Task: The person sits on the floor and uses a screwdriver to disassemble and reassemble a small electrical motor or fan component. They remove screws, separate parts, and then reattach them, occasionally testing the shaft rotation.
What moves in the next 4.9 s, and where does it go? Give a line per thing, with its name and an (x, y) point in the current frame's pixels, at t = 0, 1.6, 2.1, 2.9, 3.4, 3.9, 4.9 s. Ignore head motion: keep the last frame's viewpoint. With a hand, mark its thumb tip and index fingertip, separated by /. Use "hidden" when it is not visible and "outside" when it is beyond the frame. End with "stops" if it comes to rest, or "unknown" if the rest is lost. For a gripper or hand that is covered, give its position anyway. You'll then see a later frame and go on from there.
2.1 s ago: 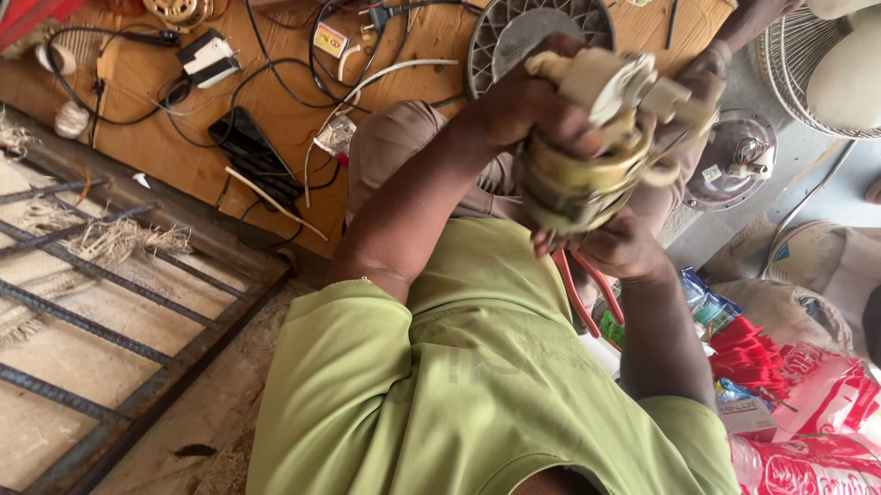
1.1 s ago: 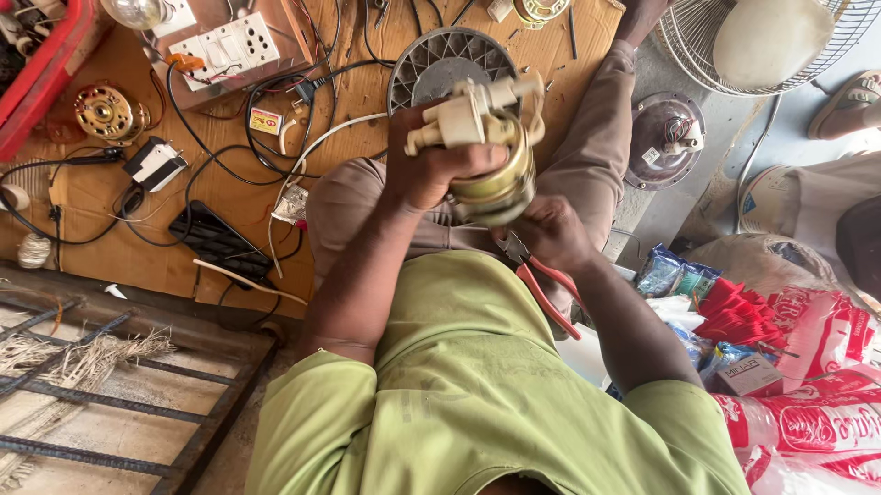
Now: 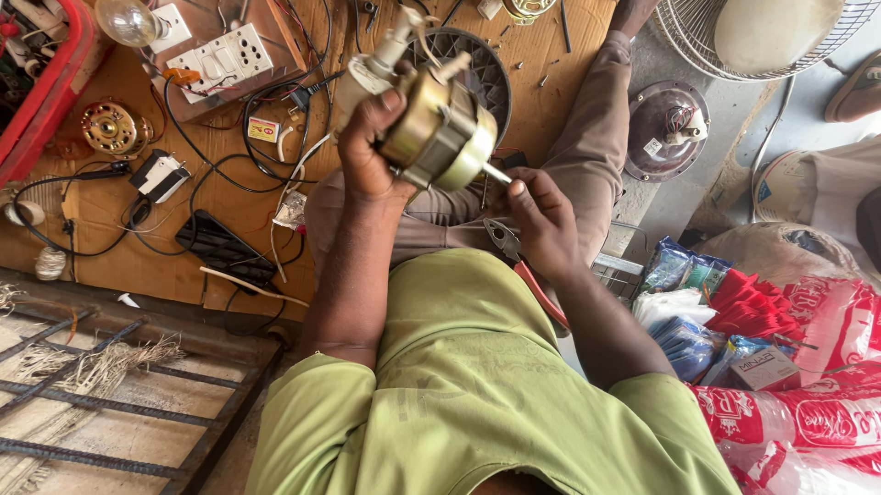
metal fan motor with plastic gearbox: (434, 131) (370, 90) (351, 86) (369, 71) (363, 69) (365, 67) (359, 73)
right hand: (516, 182)/(499, 183) (451, 49)/(458, 100) (465, 79)/(451, 92) (508, 81)/(490, 124) (476, 110)/(478, 87) (502, 88)/(485, 124) (495, 129)/(471, 144)

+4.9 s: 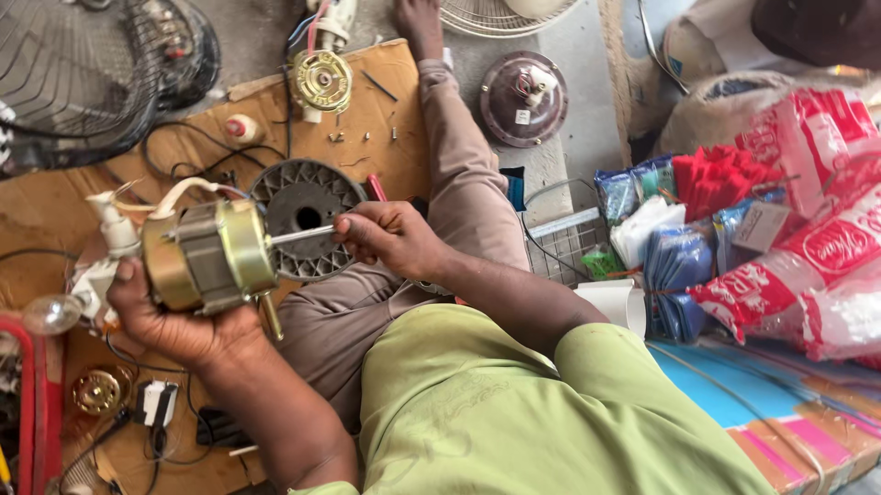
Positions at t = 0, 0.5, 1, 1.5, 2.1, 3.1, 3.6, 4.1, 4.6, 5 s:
metal fan motor with plastic gearbox: (207, 256) (233, 246) (287, 223) (306, 223) (295, 231) (293, 229) (299, 225) (285, 228) (291, 220) (295, 226)
red-handled screwdriver: (376, 188) (376, 188) (390, 158) (410, 114) (349, 174) (158, 319) (145, 351) (158, 322) (171, 295) hidden
left hand: (124, 259)/(130, 221) (181, 248)/(171, 223) (330, 216)/(263, 199) (348, 259)/(261, 199) (336, 252)/(268, 247) (329, 244)/(268, 238) (329, 238)/(268, 230) (322, 241)/(257, 233) (326, 238)/(263, 227) (336, 242)/(279, 228)
right hand: (348, 220)/(343, 239) (401, 181)/(397, 171) (382, 226)/(396, 199) (418, 142)/(421, 124) (382, 138)/(372, 135) (195, 292)/(137, 279) (136, 306)/(114, 255) unknown

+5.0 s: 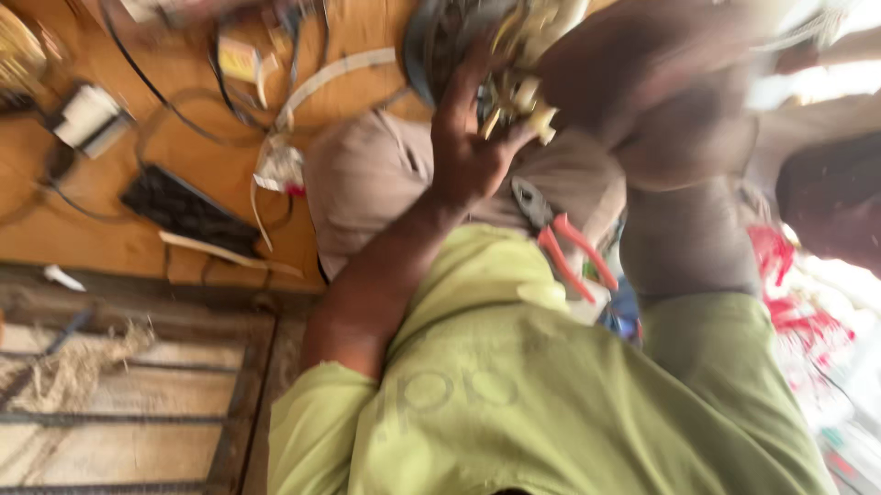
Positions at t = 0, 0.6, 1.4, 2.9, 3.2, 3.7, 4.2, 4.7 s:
metal fan motor with plastic gearbox: (520, 76) (512, 101) (519, 89) (552, 97) (546, 88) (546, 99) (545, 114) hidden
red-handled screwdriver: hidden hidden (655, 75) (593, 64) (579, 40) (638, 64) (722, 98) hidden
left hand: (543, 129)/(505, 63) (533, 133)/(502, 70) (535, 135)/(505, 80) (565, 144)/(535, 37) (559, 147)/(530, 33) (570, 134)/(533, 37) (569, 149)/(542, 57) (539, 136)/(515, 63)
right hand: (688, 55)/(621, 64) (590, 41)/(545, 74) (628, 51)/(635, 47) (671, 72)/(704, 54) (669, 69)/(681, 50) (621, 73)/(609, 57) (747, 105)/(708, 88) (712, 110)/(669, 81)

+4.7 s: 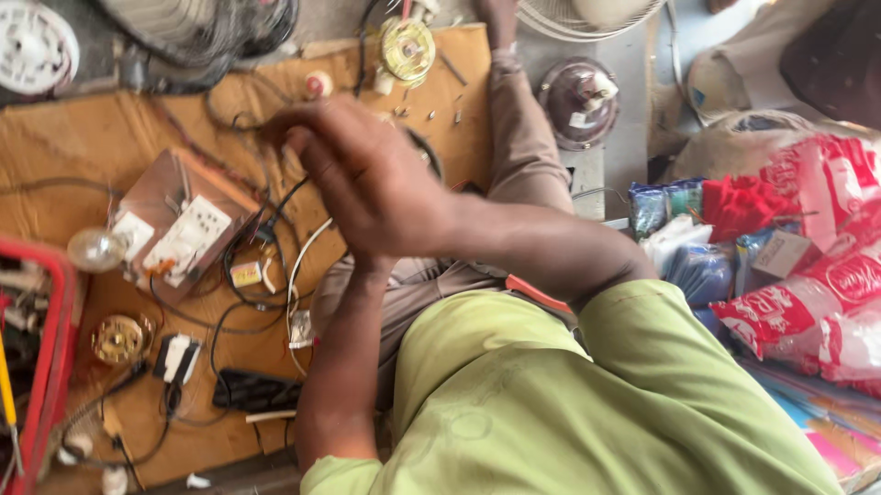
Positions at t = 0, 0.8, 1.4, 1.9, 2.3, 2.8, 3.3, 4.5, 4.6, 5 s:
metal fan motor with plastic gearbox: hidden hidden (376, 191) (376, 179) (382, 173) (390, 178) (405, 163) (385, 162) (382, 166) (375, 165)
red-handled screwdriver: hidden hidden (355, 155) (350, 150) (359, 127) (453, 123) (428, 137) hidden hidden hidden
small yellow screwdriver: hidden hidden hidden hidden hidden (430, 234) hidden hidden hidden (512, 191)
left hand: (407, 190)/(350, 157) (397, 187)/(354, 159) (425, 196)/(358, 153) (422, 197)/(340, 145) (426, 196)/(340, 142) (409, 224)/(357, 124) (428, 208)/(385, 117) (383, 211)/(336, 149) (358, 214)/(324, 174) (332, 209)/(325, 197)
right hand: (304, 160)/(292, 154) (287, 205)/(236, 207) (344, 191)/(330, 159) (339, 184)/(342, 169) (339, 163)/(325, 144) (469, 141)/(455, 127) (429, 175)/(428, 164) (425, 212)/(416, 203) (437, 209)/(426, 200) (525, 195)/(515, 183)

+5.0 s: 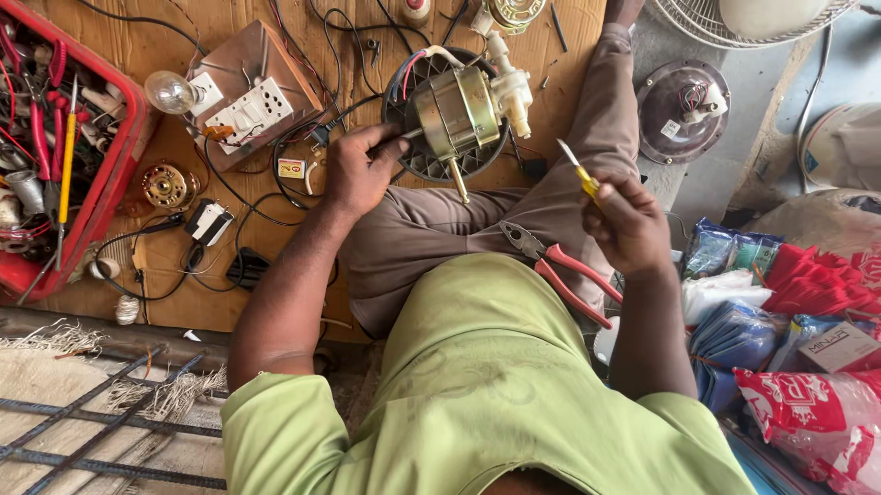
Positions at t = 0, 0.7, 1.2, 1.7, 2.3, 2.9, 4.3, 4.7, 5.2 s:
metal fan motor with plastic gearbox: (457, 113) (463, 107) (481, 96) (468, 97) (467, 103) (458, 101) (425, 95) stops
small yellow screwdriver: (585, 179) (521, 146) (516, 144) (513, 148) (511, 154) (504, 164) (460, 137) (435, 149) (409, 162)
left hand: (402, 143)/(400, 129) (426, 134)/(408, 110) (486, 143)/(461, 48) (408, 127)/(401, 109) (385, 127)/(390, 143) (385, 145)/(383, 131) (137, 208)/(141, 209) unknown
right hand: (597, 189)/(591, 174) (539, 157)/(527, 147) (523, 156)/(517, 136) (522, 161)/(519, 136) (523, 163)/(520, 139) (522, 157)/(516, 136) (509, 151)/(511, 160) (467, 175)/(469, 161) (460, 176)/(464, 162)

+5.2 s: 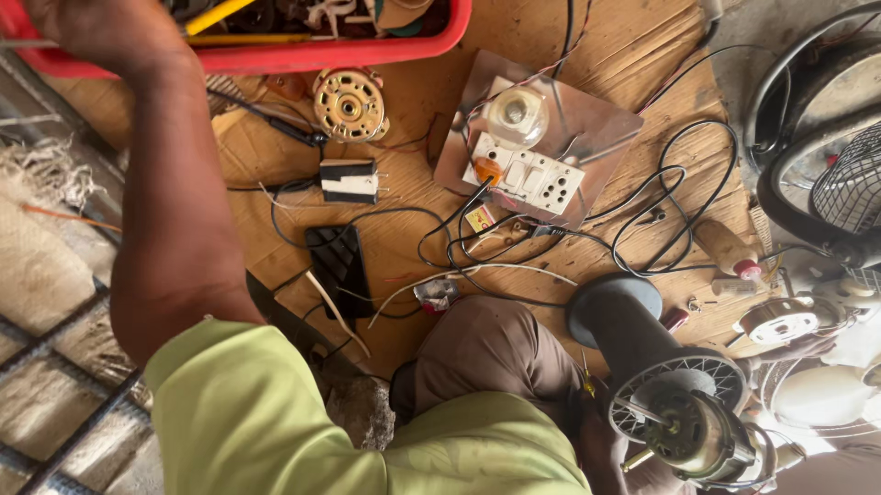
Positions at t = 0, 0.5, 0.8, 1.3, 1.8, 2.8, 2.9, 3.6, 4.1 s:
small yellow screwdriver: (588, 385) (589, 392) (593, 391) (602, 372) hidden hidden hidden hidden hidden
cylindrical capacitor with wires: hidden hidden hidden hidden hidden (524, 435) (529, 441) (542, 450) (547, 462)
long yellow-handled tool: (220, 12) (220, 12) (298, 1) (284, 58) (261, 43) (261, 43) (261, 43) (261, 43) hidden
pink-handled pliers: hidden hidden outside (317, 4) outside hidden hidden hidden hidden
right hand: (582, 393)/(589, 375) (592, 397)/(596, 382) (592, 394)/(594, 379) (605, 389)/(604, 378) (603, 378)/(599, 370) outside outside (546, 453)/(541, 438) (563, 429)/(563, 424)

